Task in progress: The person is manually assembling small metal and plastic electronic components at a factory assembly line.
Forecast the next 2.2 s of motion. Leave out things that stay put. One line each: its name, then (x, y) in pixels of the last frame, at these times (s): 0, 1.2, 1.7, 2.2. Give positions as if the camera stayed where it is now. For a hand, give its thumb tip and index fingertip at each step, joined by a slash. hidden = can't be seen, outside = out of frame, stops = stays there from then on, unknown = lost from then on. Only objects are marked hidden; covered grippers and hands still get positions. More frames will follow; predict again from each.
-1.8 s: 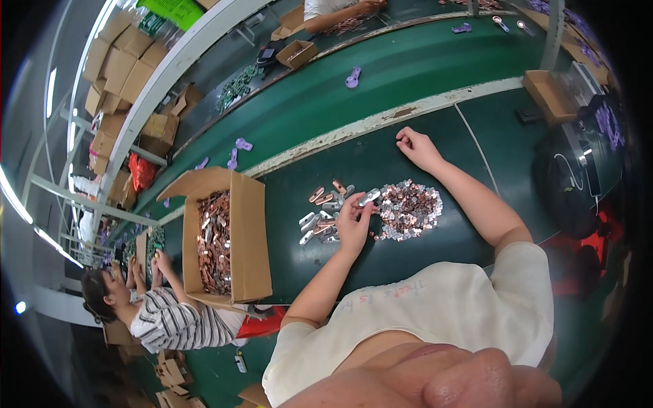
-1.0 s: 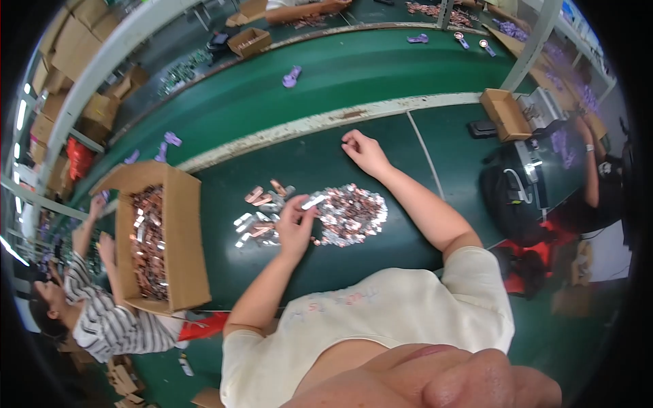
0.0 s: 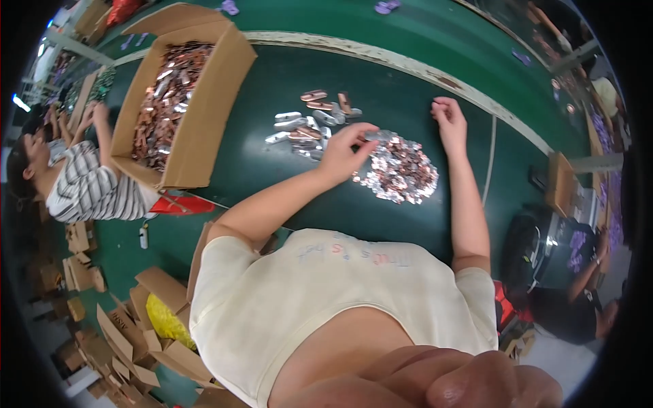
silver oblong metal plate: (377, 136) (346, 185) stops
left hand: (376, 145)/(374, 129) (341, 193)/(338, 180) (341, 196)/(336, 178) (338, 190)/(336, 175)
right hand: (434, 105)/(435, 101) (585, 286)/(602, 261) unknown

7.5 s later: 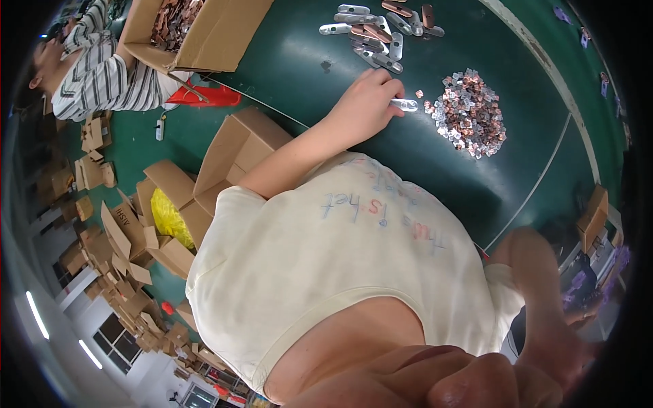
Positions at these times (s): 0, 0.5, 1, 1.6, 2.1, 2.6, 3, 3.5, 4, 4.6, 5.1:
silver oblong metal plate: (404, 104) (400, 104) (407, 106) (405, 106) (412, 108) (455, 66) (462, 71) (451, 69) (459, 63) (452, 86) hidden
purple plastic housing: hidden hidden hidden hidden hidden hidden hidden hidden (572, 48) (541, 126) (475, 136)
left hand: (401, 112)/(399, 95) (396, 112)/(389, 98) (396, 115)/(391, 102) (400, 114)/(395, 102) (404, 122)/(409, 100) (446, 74)/(451, 58) (453, 76)/(457, 62) (444, 75)/(445, 61) (449, 72)/(451, 55) (444, 93)/(451, 73) (447, 135)/(464, 112)

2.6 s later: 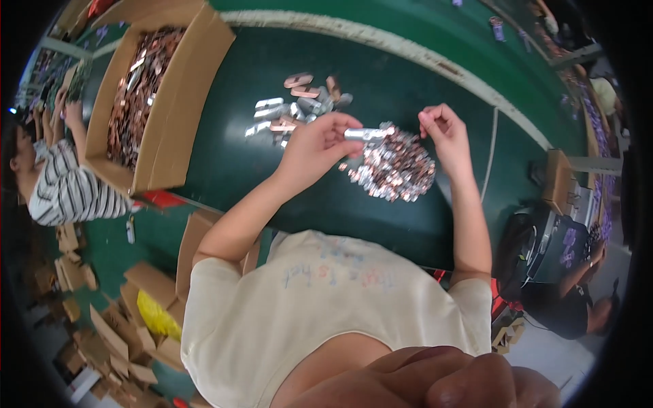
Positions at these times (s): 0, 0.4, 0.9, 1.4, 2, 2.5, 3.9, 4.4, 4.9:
silver oblong metal plate: (365, 135) (377, 132) (367, 133) (371, 127) (365, 157) hidden hidden hidden hidden
purple plastic housing: (497, 29) (497, 29) (483, 20) (472, 67) (452, 153) (377, 216) (404, 54) hidden hidden
silver oblong metal plate: (303, 157) (303, 157) (303, 157) (303, 157) (303, 157) (303, 157) (303, 157) (305, 143) (331, 159)
left hand: (358, 146)/(360, 128) (370, 139)/(370, 124) (361, 142)/(360, 127) (363, 139)/(362, 122) (358, 167)/(361, 146) (369, 206)/(379, 179) (328, 150)/(317, 131) (312, 142)/(312, 130) (338, 162)/(339, 142)
right hand: (422, 115)/(426, 122) (433, 112)/(436, 118) (472, 28)/(481, 27) (476, 77)/(476, 61) (449, 163)/(463, 152) (411, 207)/(413, 186) (410, 45)/(405, 45) (355, 157)/(353, 150) (379, 172)/(377, 166)

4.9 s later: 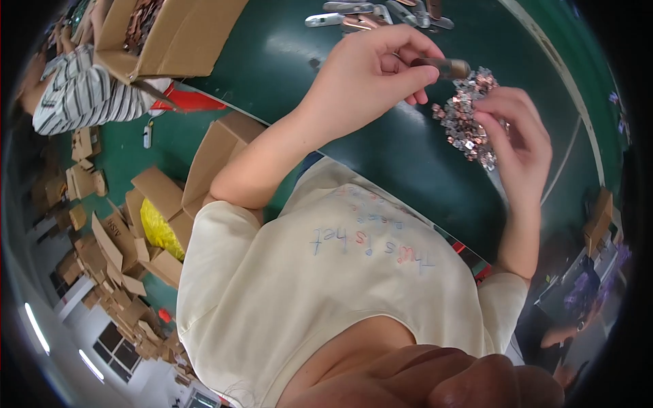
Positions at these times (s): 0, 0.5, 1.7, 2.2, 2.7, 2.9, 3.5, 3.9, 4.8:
silver oblong metal plate: (442, 67) (515, 117) (505, 145) (501, 140) (502, 131) (508, 134) (513, 125) (498, 97) (480, 63)
small square metal button: hidden (515, 127) (498, 139) (497, 130) (502, 124) (505, 129) (503, 128) (493, 106) hidden
left hand: (434, 82)/(439, 59) (502, 127)/(513, 115) outside unknown
right hand: (475, 117)/(476, 108) (507, 152)/(517, 137) (498, 156)/(505, 149) (498, 147)/(505, 139) (501, 143)/(508, 136) (502, 148)/(513, 138) (499, 151)/(509, 137) (495, 127)/(524, 117) unknown

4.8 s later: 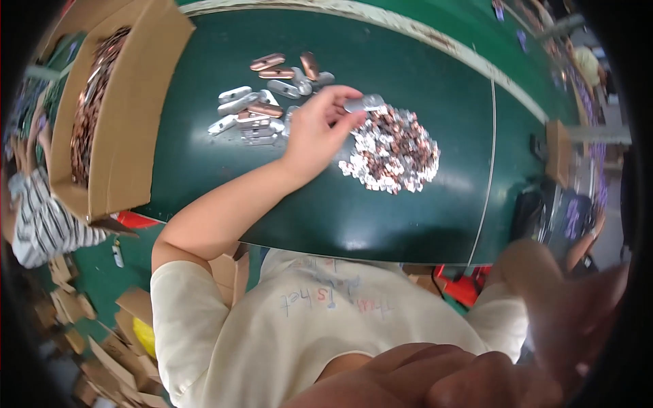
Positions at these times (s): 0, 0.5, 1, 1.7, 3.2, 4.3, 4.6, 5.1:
silver oblong metal plate: (364, 104) (366, 101) (356, 106) (365, 112) (387, 188) hidden hidden hidden
purple plastic housing: hidden hidden hidden outside (427, 172) (416, 187) (410, 163) hidden
left hand: (361, 116)/(356, 100) (365, 113)/(360, 95) (356, 118)/(349, 99) (363, 124)/(359, 104) (386, 202)/(388, 171) (379, 190)/(378, 176) (367, 181)/(357, 170) (296, 128)/(285, 116)

